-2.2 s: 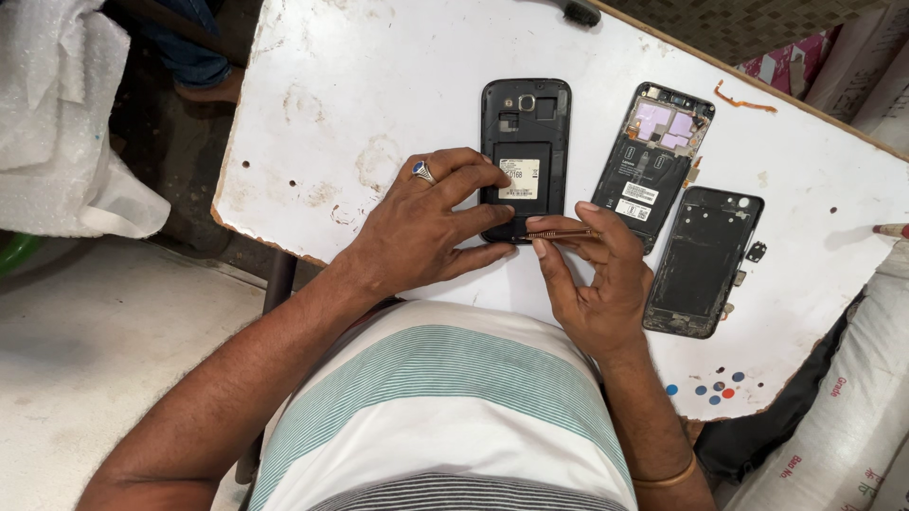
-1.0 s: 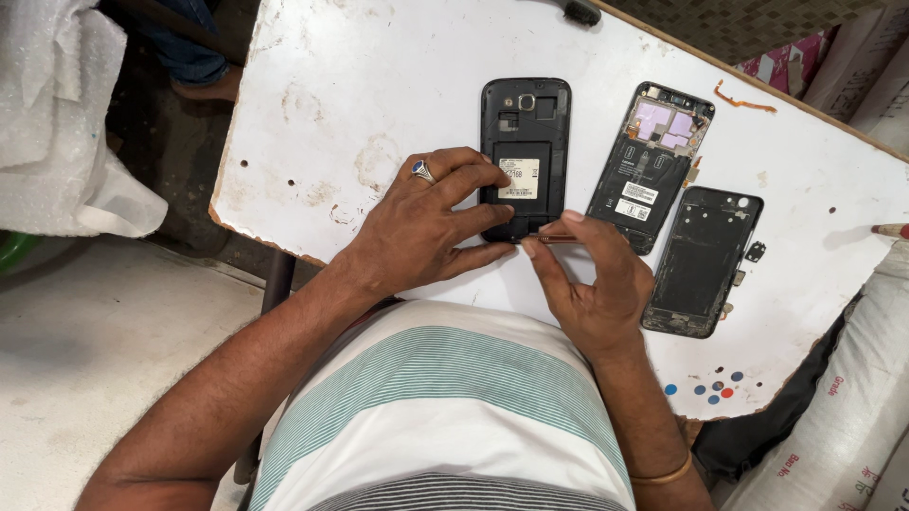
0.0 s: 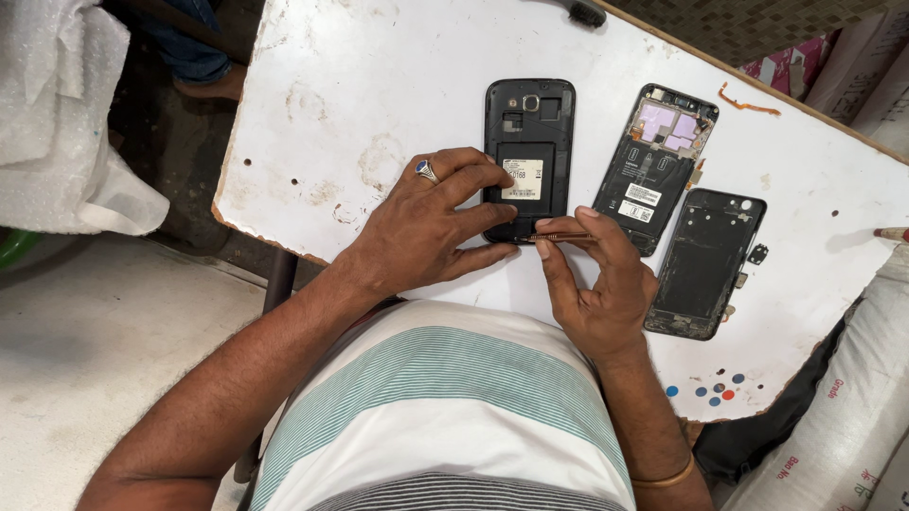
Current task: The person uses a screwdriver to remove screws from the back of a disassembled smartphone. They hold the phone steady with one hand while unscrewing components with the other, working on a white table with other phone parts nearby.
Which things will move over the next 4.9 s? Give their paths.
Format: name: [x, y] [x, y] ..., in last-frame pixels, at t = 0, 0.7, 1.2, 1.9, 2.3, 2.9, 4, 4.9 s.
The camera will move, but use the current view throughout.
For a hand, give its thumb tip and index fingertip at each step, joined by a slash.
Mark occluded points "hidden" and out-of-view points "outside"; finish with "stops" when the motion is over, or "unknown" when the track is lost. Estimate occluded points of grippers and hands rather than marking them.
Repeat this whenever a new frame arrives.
copper precision screwdriver: [561, 237] [548, 240] [537, 252] [530, 256] [532, 244] [517, 263] [536, 294] [585, 210]
black phone with empty battery bay: [528, 160] [526, 161] [515, 174] [506, 182] [498, 210] [498, 210] [498, 210] [552, 138]
white work table: [550, 185] [550, 185] [550, 185] [550, 185] [550, 185] [535, 186] [552, 210] [565, 163]
left hand: [507, 260]/[500, 222] [505, 260]/[500, 223] [499, 269]/[494, 230] [494, 273]/[490, 229] [465, 216]/[452, 169] [276, 96]/[249, 74] [301, 150]/[253, 115] [513, 232]/[519, 192]
right hand: [542, 242]/[583, 205] [528, 248]/[558, 224] [529, 258]/[554, 232] [522, 254]/[549, 223] [520, 250]/[560, 199] [508, 267]/[543, 224] [518, 297]/[544, 254] [564, 214]/[619, 171]

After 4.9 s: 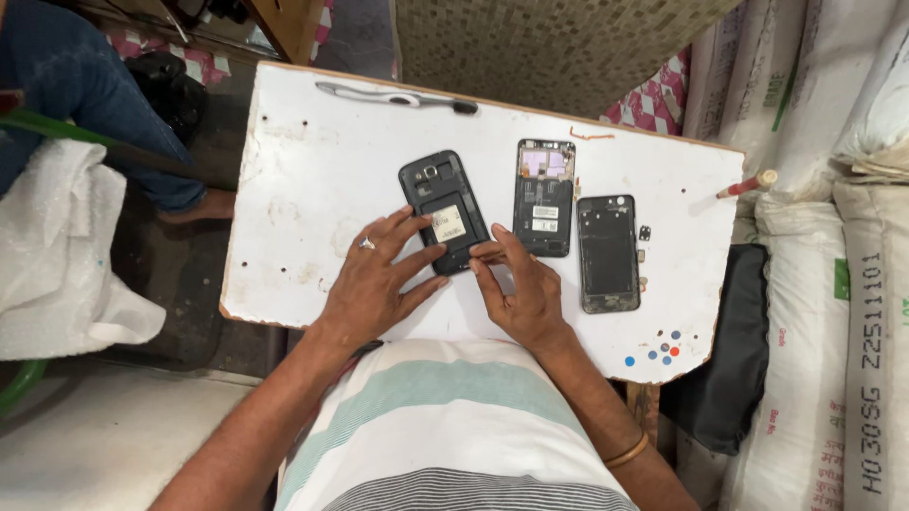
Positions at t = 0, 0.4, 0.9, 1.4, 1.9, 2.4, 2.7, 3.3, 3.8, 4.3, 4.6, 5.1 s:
copper precision screwdriver: [486, 257] [482, 260] [472, 258] [469, 258] [481, 248] [463, 227] [460, 223] [455, 223] [501, 239] [491, 255] [484, 257] [482, 261]
right hand: [475, 263]/[498, 225] [472, 265]/[498, 242] [467, 265]/[486, 240] [464, 268]/[481, 239] [474, 259]/[500, 222] [455, 241]/[470, 179] [450, 238]/[462, 177] [445, 238]/[455, 176] [485, 248]/[519, 197] [481, 261]/[508, 224] [477, 262]/[502, 227] [474, 265]/[495, 231]

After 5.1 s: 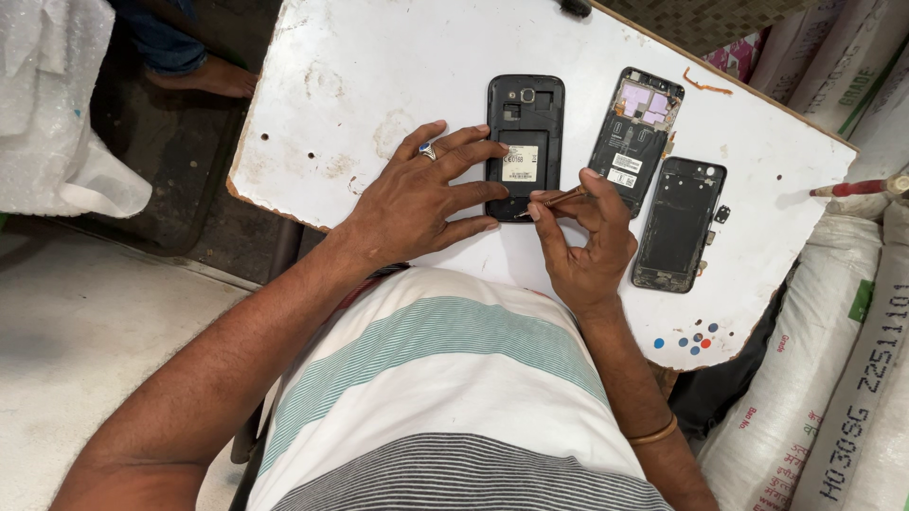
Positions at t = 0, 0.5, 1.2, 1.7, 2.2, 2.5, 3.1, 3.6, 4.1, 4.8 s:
copper precision screwdriver: [554, 202] [544, 203] [541, 206] [539, 206] [544, 203] [538, 207] [536, 208] [539, 209] [540, 207] [551, 204]
right hand: [539, 204]/[584, 168] [532, 212]/[570, 175] [528, 218]/[562, 183] [523, 222]/[562, 187] [524, 216]/[573, 180] [525, 218]/[560, 184] [522, 219]/[560, 185] [518, 223]/[567, 185] [519, 222]/[568, 185] [530, 211]/[578, 177]

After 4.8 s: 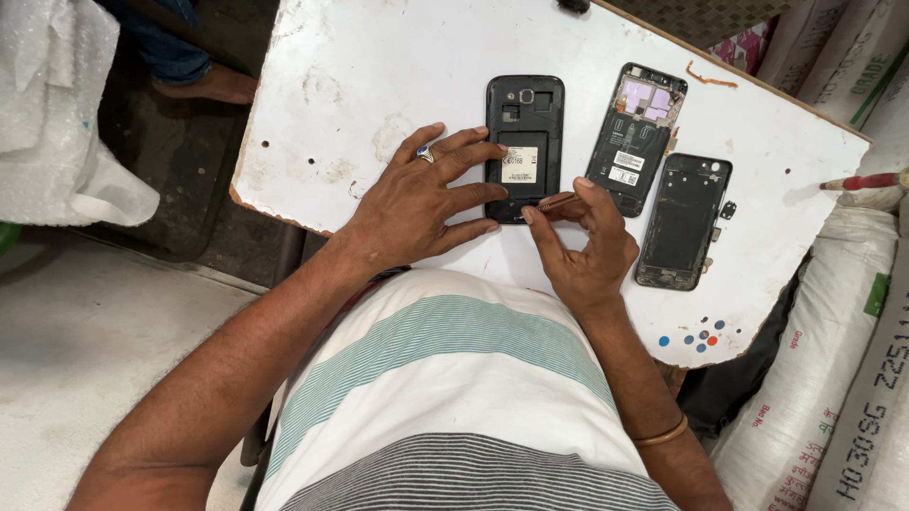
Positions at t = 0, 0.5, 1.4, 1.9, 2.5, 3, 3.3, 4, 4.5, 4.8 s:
right hand: [530, 212]/[577, 177] [546, 209]/[597, 168] [533, 219]/[567, 185] [526, 221]/[557, 191] [520, 225]/[557, 197] [524, 221]/[566, 189] [531, 221]/[565, 182] [527, 216]/[573, 180] [528, 213]/[576, 175] [529, 224]/[561, 184]

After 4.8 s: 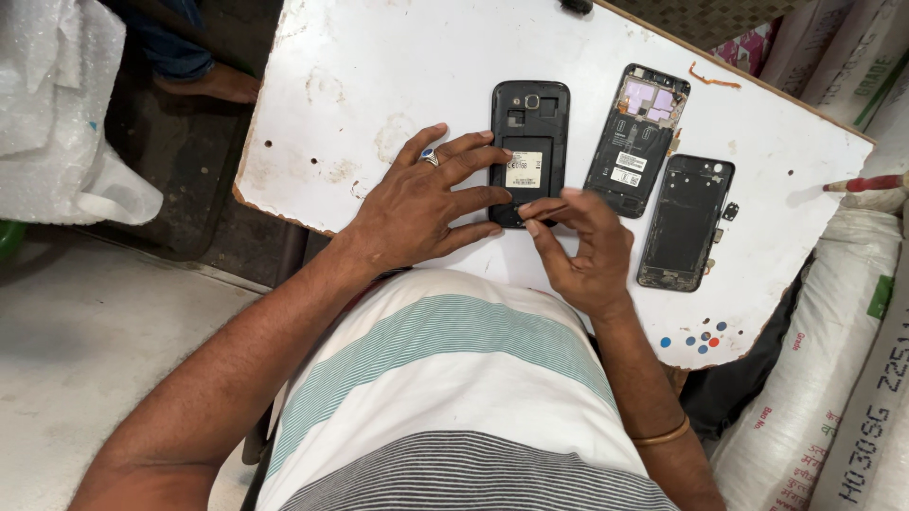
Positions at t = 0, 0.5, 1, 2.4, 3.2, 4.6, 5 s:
copper precision screwdriver: [545, 213] [580, 202] [578, 204] [596, 198] [555, 213] [534, 220] [541, 218]
right hand: [532, 224]/[565, 184] [562, 214]/[621, 168] [556, 213]/[609, 173] [578, 211]/[636, 167] [542, 224]/[580, 187] [526, 229]/[552, 197] [527, 226]/[560, 195]

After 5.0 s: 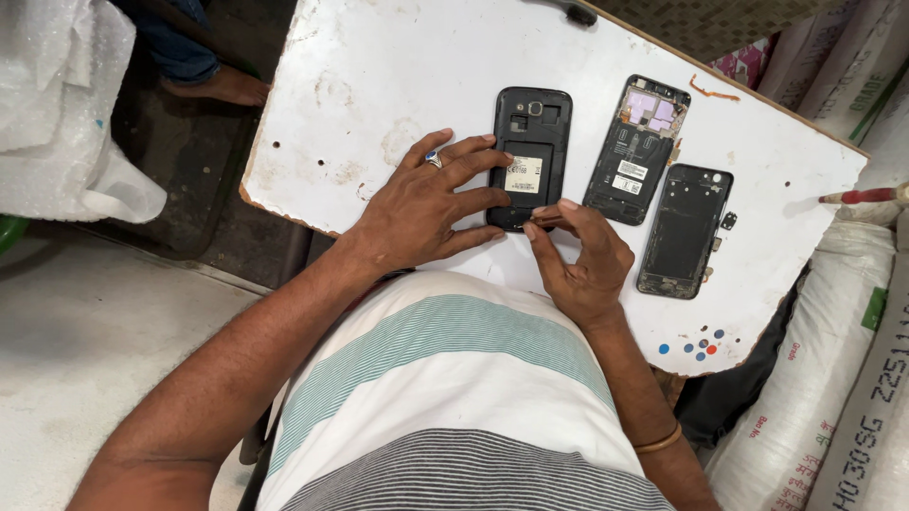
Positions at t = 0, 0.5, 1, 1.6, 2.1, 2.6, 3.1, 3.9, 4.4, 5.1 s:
copper precision screwdriver: [544, 220] [553, 219] [549, 218] [551, 217] [547, 234] [529, 285] [539, 267] [549, 233] [553, 219] [565, 225]
black phone with empty battery bay: [528, 159] [528, 159] [529, 158] [527, 172] [526, 182] [520, 238] [532, 211] [538, 177] [532, 163] [520, 160]
right hand: [530, 228]/[563, 198] [540, 228]/[577, 191] [536, 228]/[571, 190] [542, 227]/[574, 191] [538, 247]/[565, 215] [517, 299]/[541, 265] [525, 278]/[545, 245] [528, 243]/[554, 205] [540, 234]/[575, 195] [561, 209]/[547, 209]

